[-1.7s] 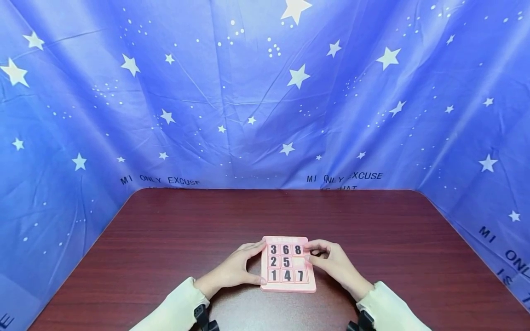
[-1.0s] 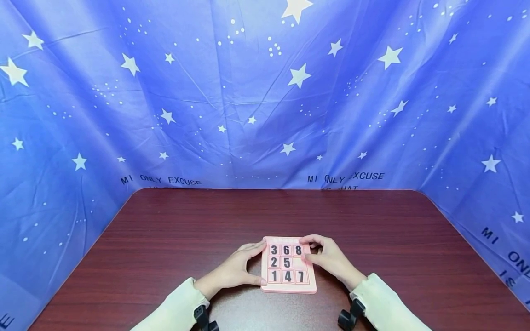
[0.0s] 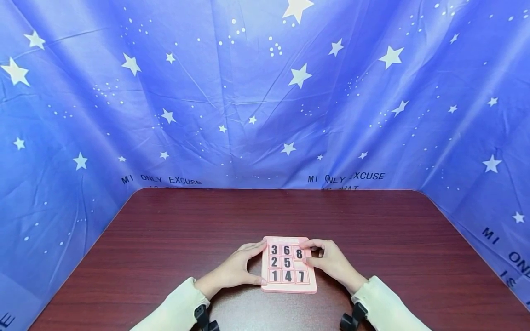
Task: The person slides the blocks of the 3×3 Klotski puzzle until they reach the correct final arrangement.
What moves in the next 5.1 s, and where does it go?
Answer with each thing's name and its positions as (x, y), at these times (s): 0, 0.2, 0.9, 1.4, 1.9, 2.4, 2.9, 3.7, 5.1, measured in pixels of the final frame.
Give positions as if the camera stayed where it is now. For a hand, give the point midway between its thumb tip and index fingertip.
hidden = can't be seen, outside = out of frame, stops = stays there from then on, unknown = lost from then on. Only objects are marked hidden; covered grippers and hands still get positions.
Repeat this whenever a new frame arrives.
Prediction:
pink number 6 tile: (287, 250) (287, 250) (287, 250) (287, 250) (287, 250) (287, 250) (286, 249) (287, 249) (298, 250)
right hand: (306, 256) (307, 259) (307, 264) (306, 259) (296, 247) (287, 248) (285, 250) (284, 250) (297, 251)

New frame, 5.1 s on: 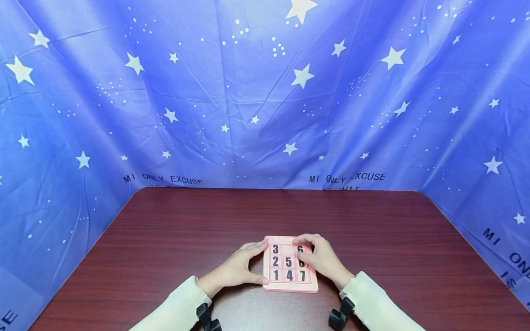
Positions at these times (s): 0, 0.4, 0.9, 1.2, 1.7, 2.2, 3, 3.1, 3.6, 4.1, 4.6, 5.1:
pink number 3 tile: (276, 249) (276, 249) (276, 249) (275, 248) (275, 248) (277, 249) (288, 249) stops
right hand: (298, 250) (292, 248) (279, 247) (275, 247) (274, 249) (275, 249) (286, 249) (286, 249) (286, 251) (284, 259) stops

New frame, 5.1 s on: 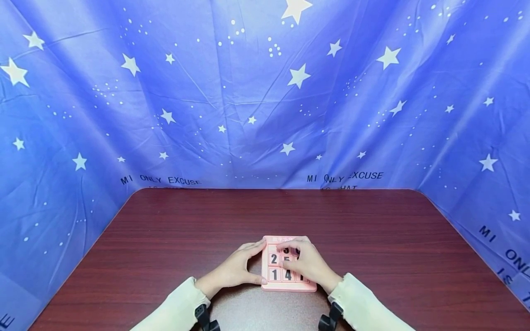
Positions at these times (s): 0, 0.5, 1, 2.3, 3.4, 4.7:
right hand: (282, 258) (283, 252) (282, 250) (285, 270) (284, 276) (281, 264)

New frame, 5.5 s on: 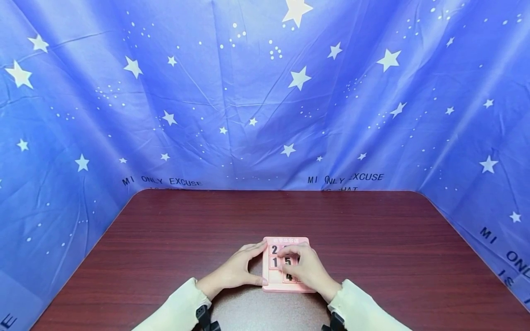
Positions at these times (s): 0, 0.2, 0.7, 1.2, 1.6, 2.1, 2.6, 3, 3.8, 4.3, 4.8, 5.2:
pink number 4 tile: (289, 277) (289, 277) (289, 277) (289, 277) (288, 275) (285, 276) (279, 276) stops
right hand: (282, 264) (284, 263) (294, 271) (298, 278) (300, 278) (296, 279) (289, 279) (286, 279) (296, 273) (310, 274) stops

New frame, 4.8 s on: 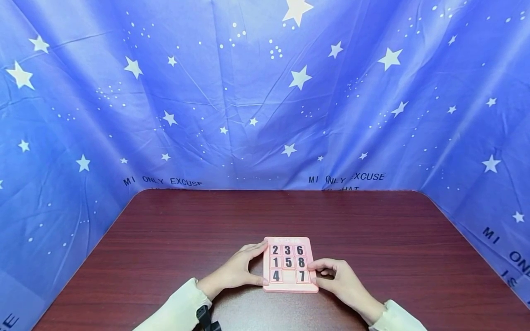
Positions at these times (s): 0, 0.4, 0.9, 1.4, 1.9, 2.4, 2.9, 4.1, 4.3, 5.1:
pink number 7 tile: (303, 277) (300, 277) (295, 276) (291, 276) stops
right hand: (313, 276) (312, 277) (306, 279) (303, 279) (301, 279) (305, 273) (308, 266) (312, 264) stops

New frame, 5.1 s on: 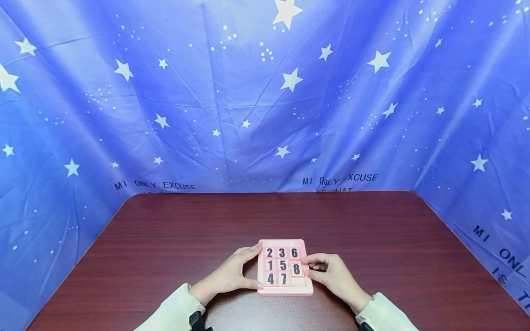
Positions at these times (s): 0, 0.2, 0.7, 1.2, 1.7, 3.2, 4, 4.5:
pink number 6 tile: (294, 253) (294, 253) (294, 253) (294, 253) (294, 253) (295, 259) (296, 265) (296, 265)
right hand: (307, 270) (307, 271) (307, 275) (306, 271) (302, 254) (303, 261) (304, 266) (298, 255)

